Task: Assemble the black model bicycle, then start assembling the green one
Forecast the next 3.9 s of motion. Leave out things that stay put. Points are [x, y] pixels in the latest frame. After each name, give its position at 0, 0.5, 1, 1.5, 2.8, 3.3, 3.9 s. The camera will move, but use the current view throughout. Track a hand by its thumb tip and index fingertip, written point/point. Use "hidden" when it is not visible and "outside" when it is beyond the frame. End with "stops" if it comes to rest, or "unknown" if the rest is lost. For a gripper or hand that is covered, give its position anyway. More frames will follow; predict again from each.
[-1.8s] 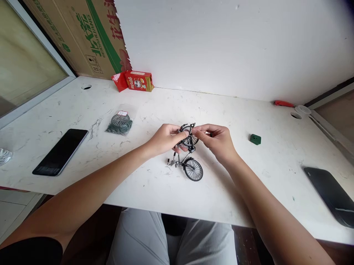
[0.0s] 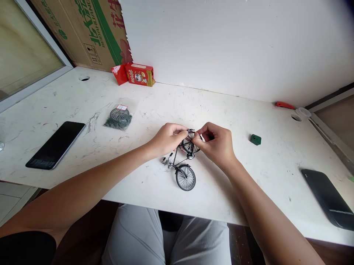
black model bicycle: [184, 159] [182, 163] [182, 160] [182, 151] [180, 158] [184, 165] [184, 166]
left hand: [190, 133]/[192, 136] [194, 130]/[190, 139] [192, 129]/[186, 139] [184, 120]/[182, 128] [195, 134]/[193, 128] [194, 143]/[189, 140] [195, 143]/[189, 140]
right hand: [197, 136]/[200, 139] [196, 139]/[198, 142] [191, 135]/[194, 141] [191, 132]/[191, 131] [198, 129]/[195, 135] [195, 132]/[192, 139] [194, 133]/[192, 140]

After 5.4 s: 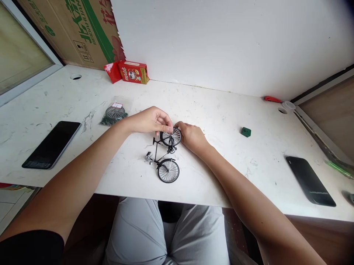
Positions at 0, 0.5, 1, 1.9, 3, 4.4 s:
black model bicycle: [165, 153] [172, 151] [173, 151] [176, 149] [177, 149] [178, 150]
right hand: [179, 130]/[176, 130] [184, 124]/[184, 127] [180, 129]/[181, 132] [177, 127]/[180, 133] [178, 127]/[181, 134] [179, 130]/[182, 134]

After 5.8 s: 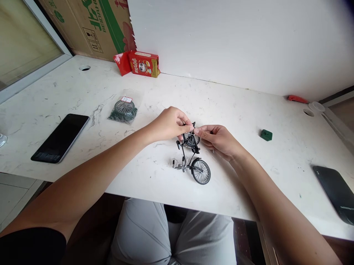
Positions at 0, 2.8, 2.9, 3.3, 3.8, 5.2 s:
right hand: [194, 130]/[195, 136] [217, 134]/[216, 136] unknown

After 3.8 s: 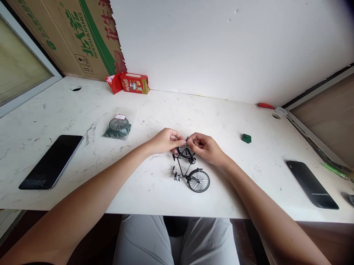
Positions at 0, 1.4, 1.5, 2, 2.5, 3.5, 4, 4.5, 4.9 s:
black model bicycle: [189, 166] [186, 167] [185, 167] [182, 171] [181, 172] [180, 174] stops
left hand: [187, 142]/[185, 143] [188, 143]/[185, 144] [188, 143]/[185, 144] [188, 146]/[185, 146] [189, 147]/[185, 147] stops
right hand: [188, 143]/[189, 145] [190, 146]/[189, 148] [190, 147]/[189, 148] [192, 148]/[187, 151] [190, 149]/[186, 152] [192, 154]/[188, 155] [192, 150]/[195, 149] [192, 153]/[194, 151] [191, 148]/[188, 147]

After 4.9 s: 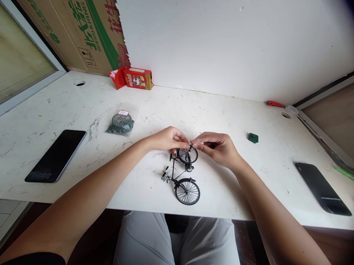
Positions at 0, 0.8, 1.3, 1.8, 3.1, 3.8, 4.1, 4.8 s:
black model bicycle: [184, 174] [186, 172] [187, 173] [188, 173] [186, 174] [187, 174] [187, 174] [190, 163]
small screwdriver: hidden hidden hidden hidden hidden hidden [214, 142] [213, 132]
left hand: [192, 147]/[190, 146] [190, 146]/[188, 145] [192, 147]/[188, 146] [191, 147]/[189, 147] [193, 148]/[190, 147] [192, 148]/[190, 147] [193, 148]/[190, 147] [191, 140]/[187, 139]
right hand: [195, 146]/[192, 145] [193, 149]/[194, 150] [192, 150]/[193, 150] [192, 150]/[193, 150] [195, 153]/[192, 154] [195, 152]/[191, 153] [202, 143]/[196, 142] [208, 132]/[208, 131]

